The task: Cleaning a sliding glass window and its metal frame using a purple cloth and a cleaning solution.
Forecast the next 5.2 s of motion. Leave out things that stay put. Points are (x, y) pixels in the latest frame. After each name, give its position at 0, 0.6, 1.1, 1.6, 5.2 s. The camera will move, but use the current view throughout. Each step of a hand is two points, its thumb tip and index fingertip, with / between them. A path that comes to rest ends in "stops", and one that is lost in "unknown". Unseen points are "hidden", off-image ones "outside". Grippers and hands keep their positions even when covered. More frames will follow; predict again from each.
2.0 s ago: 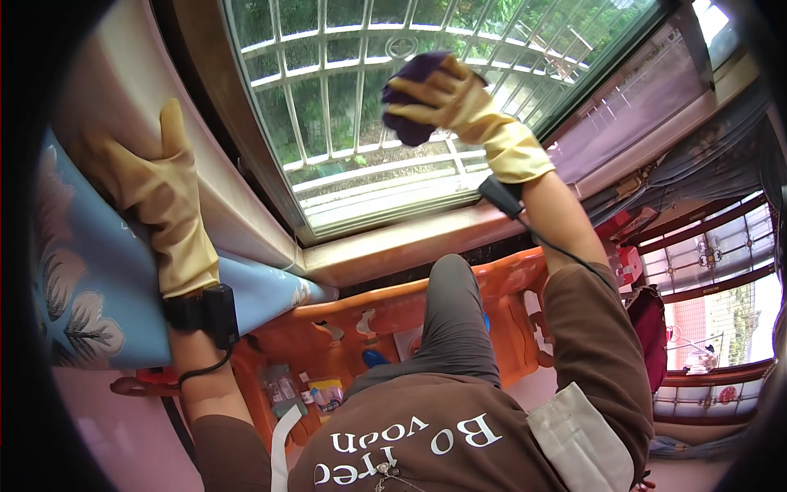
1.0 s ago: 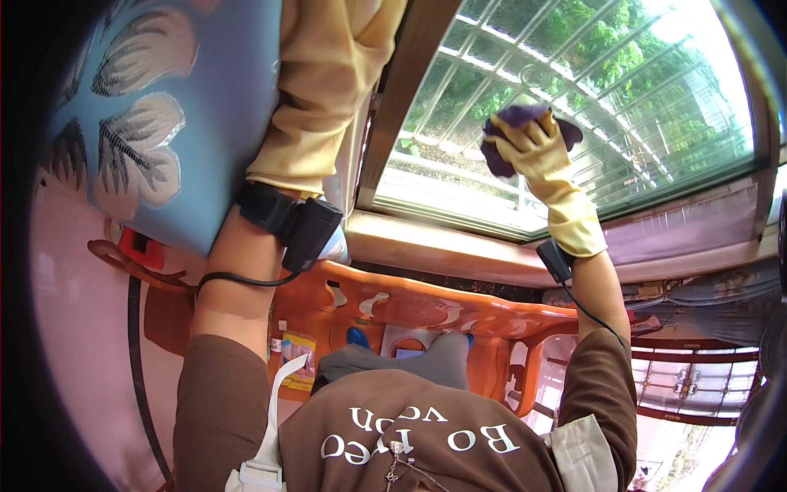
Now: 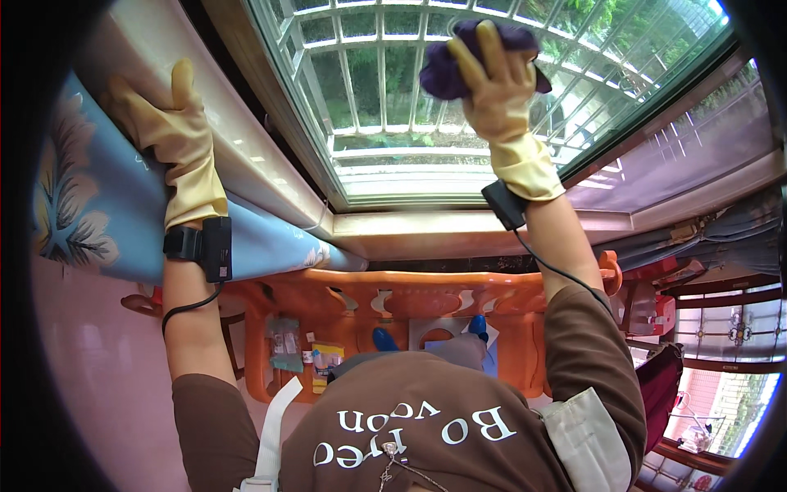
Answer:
purple cloth: (477, 59) (465, 199) (443, 264) (482, 236) (529, 250)
left hand: (199, 53)/(132, 72) (195, 57)/(130, 67) (396, 215)/(409, 200) (463, 208)/(478, 200) (284, 136)/(262, 133)
right hand: (470, 76)/(447, 51) (476, 199)/(471, 191) (468, 254)/(443, 238) (494, 248)/(503, 204) (527, 263)/(531, 248)

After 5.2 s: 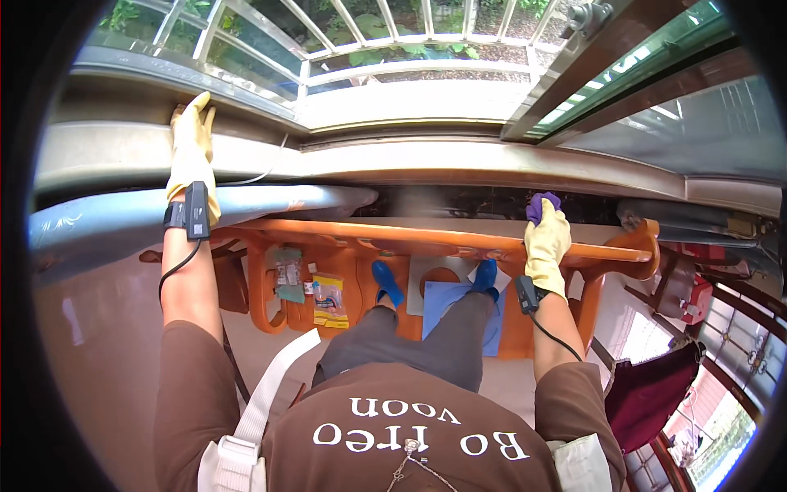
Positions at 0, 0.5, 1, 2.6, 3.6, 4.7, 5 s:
purple cloth: (542, 207) (546, 210) (544, 211) (546, 217) (544, 219) (558, 165) (547, 160)
crumpled white tissue: hidden hidden hidden hidden (488, 112) (332, 223) (316, 230)
sliding glass sash: (393, 55) (443, 61) (551, 65) (661, 85) (651, 92) stops
sliding mesh window screen: (689, 135) (689, 135) (689, 135) hidden hidden (711, 138) (715, 140)
left hand: (211, 94)/(198, 95) (258, 75)/(242, 82) (427, 50)/(401, 49) (621, 93)/(623, 74) (481, 106)/(475, 101) (334, 212)/(335, 200) (315, 224)/(317, 211)
right hand: (537, 224)/(545, 204) (537, 226)/(547, 206) (539, 226)/(547, 207) (532, 233)/(543, 210) (534, 237)/(545, 210) (563, 158)/(592, 139) (545, 140)/(566, 126)

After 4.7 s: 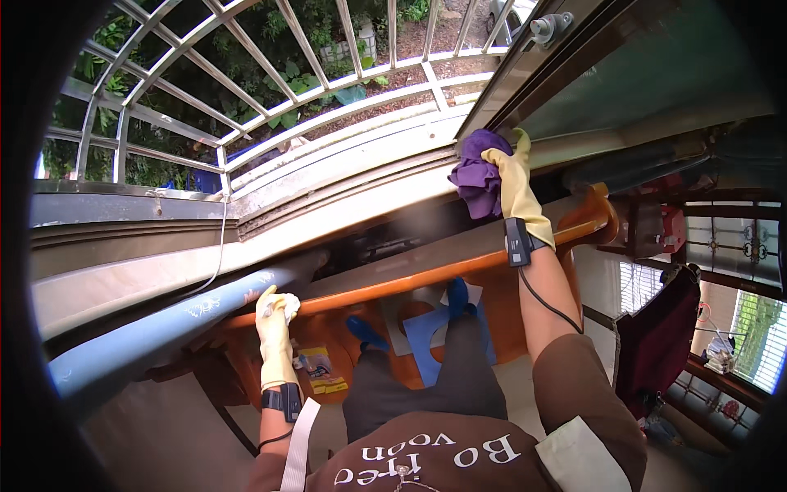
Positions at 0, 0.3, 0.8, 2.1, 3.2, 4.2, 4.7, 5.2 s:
purple cloth: (480, 172) (467, 172) (387, 230) (529, 157) (482, 155) (531, 152) (566, 147) (529, 150)
crumpled white tissue: (285, 305) (272, 318) (287, 255) (417, 204) (411, 201) (421, 200) (409, 208) (392, 212)
sliding mesh window screen: (627, 86) (638, 88) (316, 17) (482, 102) stops
left hand: (284, 294)/(281, 281) (269, 313)/(266, 300) (293, 249)/(288, 220) (415, 209)/(408, 211) (409, 206)/(402, 211) (419, 209)/(411, 212) (407, 217)/(403, 219) (390, 216)/(389, 224)
right hand: (482, 164)/(506, 133) (458, 154)/(475, 131) (388, 228)/(382, 194) (530, 155)/(530, 146) (480, 169)/(475, 144) (532, 159)/(533, 140) (575, 142)/(580, 135) (520, 148)/(527, 145)

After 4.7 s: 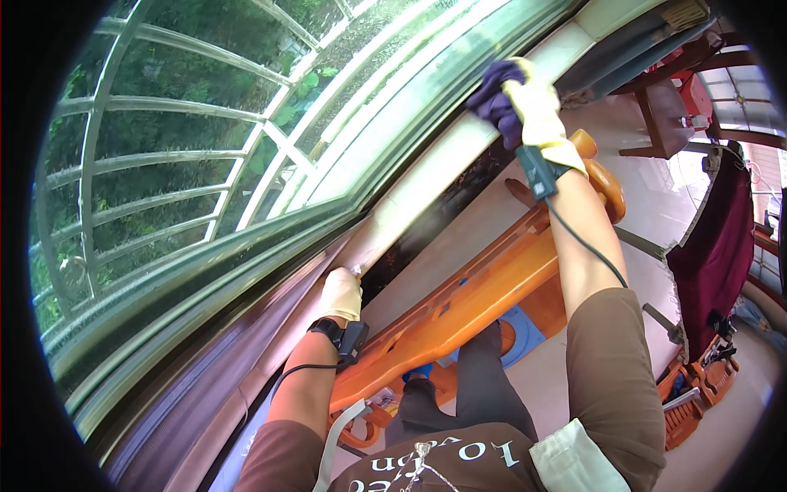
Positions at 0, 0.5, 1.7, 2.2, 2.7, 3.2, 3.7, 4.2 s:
purple cloth: (498, 98) (441, 141) (574, 20) (570, 30) (459, 135) (508, 75) (461, 128) (403, 202)
right hand: (507, 83)/(511, 66) (423, 153)/(437, 133) (569, 16)/(574, 2) (582, 28)/(584, 9) (481, 154)/(463, 147) (492, 73)/(505, 66) (464, 135)/(471, 114) (405, 195)/(401, 175)

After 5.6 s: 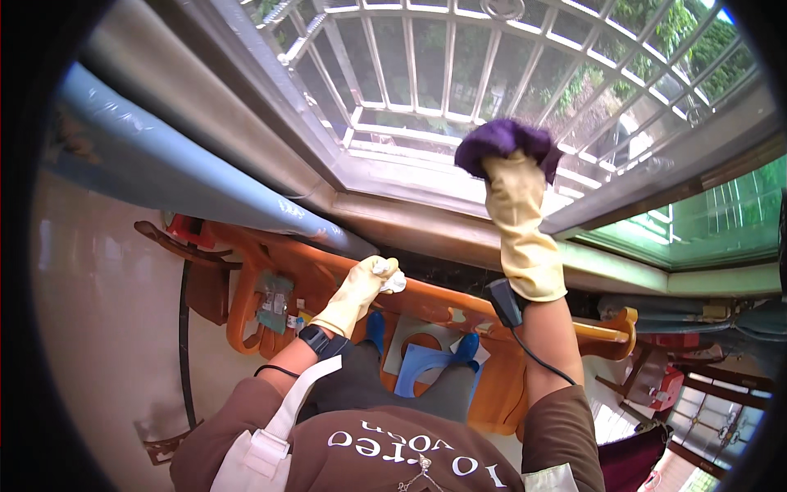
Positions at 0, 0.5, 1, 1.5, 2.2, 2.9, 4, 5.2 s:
purple cloth: (507, 148) hidden hidden hidden hidden (751, 257) (690, 167) (589, 218)
crumpled white tissue: (390, 277) (223, 136) (133, 101) (202, 19) outside (684, 119) (368, 244) hidden
sliding mesh window screen: (504, 86) (504, 86) (504, 86) (504, 86) (509, 1) (742, 208) (767, 230) hidden
left hand: (393, 267)/(391, 272) (228, 119)/(224, 92) (146, 83)/(142, 62) (214, 9)/outside outside (696, 120)/(684, 73) (367, 240)/(365, 247) (368, 220)/(363, 231)

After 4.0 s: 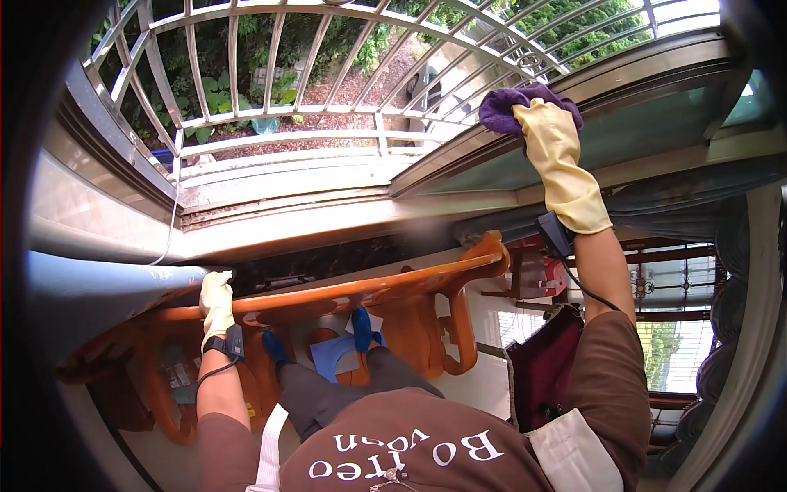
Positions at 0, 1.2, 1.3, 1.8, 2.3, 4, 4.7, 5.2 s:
purple cloth: (526, 109) (426, 170) (405, 183) (378, 173) (402, 226) (419, 211) stops
crumpled white tissue: (228, 278) hidden hidden hidden hidden (356, 214) (372, 197) (380, 195)
left hand: (225, 275)/(226, 283) (215, 254)/(216, 266) (210, 253)/(214, 263) (207, 258)/(209, 267) (206, 256)/(212, 266) (208, 271)/(206, 271) (216, 269)/(223, 269) (219, 286)/(218, 283)
right hand: (530, 126)/(525, 124) (421, 175)/(423, 169) (400, 190)/(403, 185) (382, 174)/(381, 162) (410, 218)/(414, 212) (376, 220)/(380, 219) (366, 205)/(371, 199) (373, 204)/(379, 201)

